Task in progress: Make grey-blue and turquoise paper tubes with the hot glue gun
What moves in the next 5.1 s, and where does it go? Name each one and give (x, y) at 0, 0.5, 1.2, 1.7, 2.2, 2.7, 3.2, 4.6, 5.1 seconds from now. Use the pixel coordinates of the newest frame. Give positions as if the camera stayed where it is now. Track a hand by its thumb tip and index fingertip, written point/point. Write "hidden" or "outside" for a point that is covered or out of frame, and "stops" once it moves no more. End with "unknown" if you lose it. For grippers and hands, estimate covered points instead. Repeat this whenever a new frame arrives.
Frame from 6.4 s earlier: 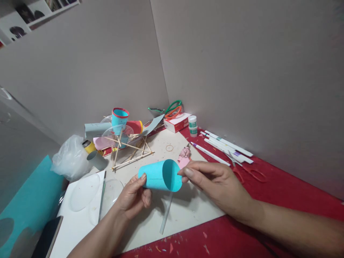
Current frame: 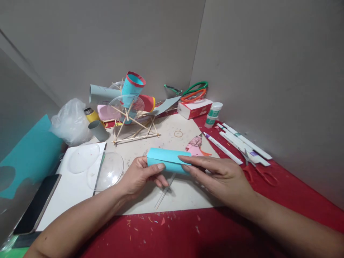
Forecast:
turquoise paper sheet: (169, 161) (171, 164) (164, 160) (183, 176) (183, 174) (180, 172) (179, 170) (179, 170) (174, 162)
left hand: (167, 165)/(166, 170) (165, 163)/(164, 166) (165, 167)/(168, 172) (183, 224)/(213, 229) (170, 173)/(173, 182) (166, 174)/(170, 176) (166, 175)/(171, 176) (167, 178)/(172, 177) (161, 161)/(167, 169)
right hand: (186, 166)/(178, 159) (187, 157)/(182, 153) (196, 141)/(196, 137) (198, 143)/(195, 145) (201, 167)/(191, 158) (205, 168)/(186, 165) (204, 166)/(185, 162) (208, 167)/(185, 162) (204, 158)/(192, 146)

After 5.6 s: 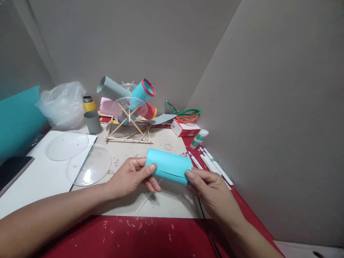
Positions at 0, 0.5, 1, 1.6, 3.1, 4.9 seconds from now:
left hand: (161, 166)/(161, 176) (164, 179)/(163, 186) (163, 188)/(172, 186) (161, 183)/(168, 189) (161, 174)/(156, 179) unknown
right hand: (186, 172)/(195, 191) (182, 173)/(189, 187) (182, 172)/(187, 184) (185, 174)/(187, 184) (177, 186)/(179, 196) (197, 234)/(186, 220)

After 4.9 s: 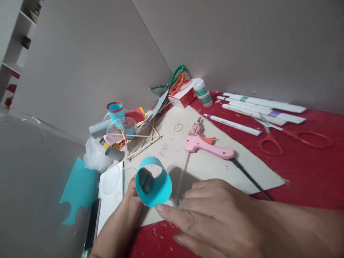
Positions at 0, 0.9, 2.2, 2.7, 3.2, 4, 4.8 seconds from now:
right hand: (177, 228)/(155, 217) (163, 175)/(181, 185) (166, 175)/(190, 183) (169, 184)/(167, 186) (168, 179)/(189, 189) (167, 179)/(181, 186) (168, 174)/(183, 182)

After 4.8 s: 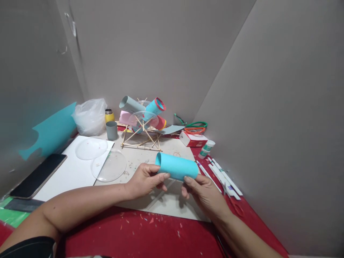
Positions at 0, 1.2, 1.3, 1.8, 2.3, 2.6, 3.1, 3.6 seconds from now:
turquoise paper sheet: (177, 167) (175, 162) (171, 159) (162, 155) (158, 155) (159, 156) stops
pink hot glue gun: (187, 169) (187, 169) (187, 169) (187, 172) (232, 164) (212, 170) (190, 188) (181, 187)
left hand: (171, 176)/(169, 183) (168, 167)/(166, 175) (166, 165)/(165, 172) (162, 160)/(161, 165) (158, 156)/(159, 159) (160, 158)/(159, 159) (164, 162)/(158, 163) (163, 164)/(159, 166)
right hand: (183, 178)/(183, 188) (200, 160)/(188, 163) (206, 156)/(190, 155) (190, 180)/(189, 166) (227, 172)/(223, 167) (194, 171)/(193, 177) (175, 185)/(175, 186) (171, 184)/(174, 187)

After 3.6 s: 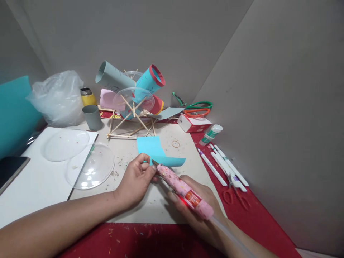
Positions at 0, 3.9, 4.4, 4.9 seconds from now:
pink hot glue gun: (184, 191) hidden (199, 186) (201, 184)
left hand: (160, 164)/(154, 167) (158, 159)/(149, 158) stops

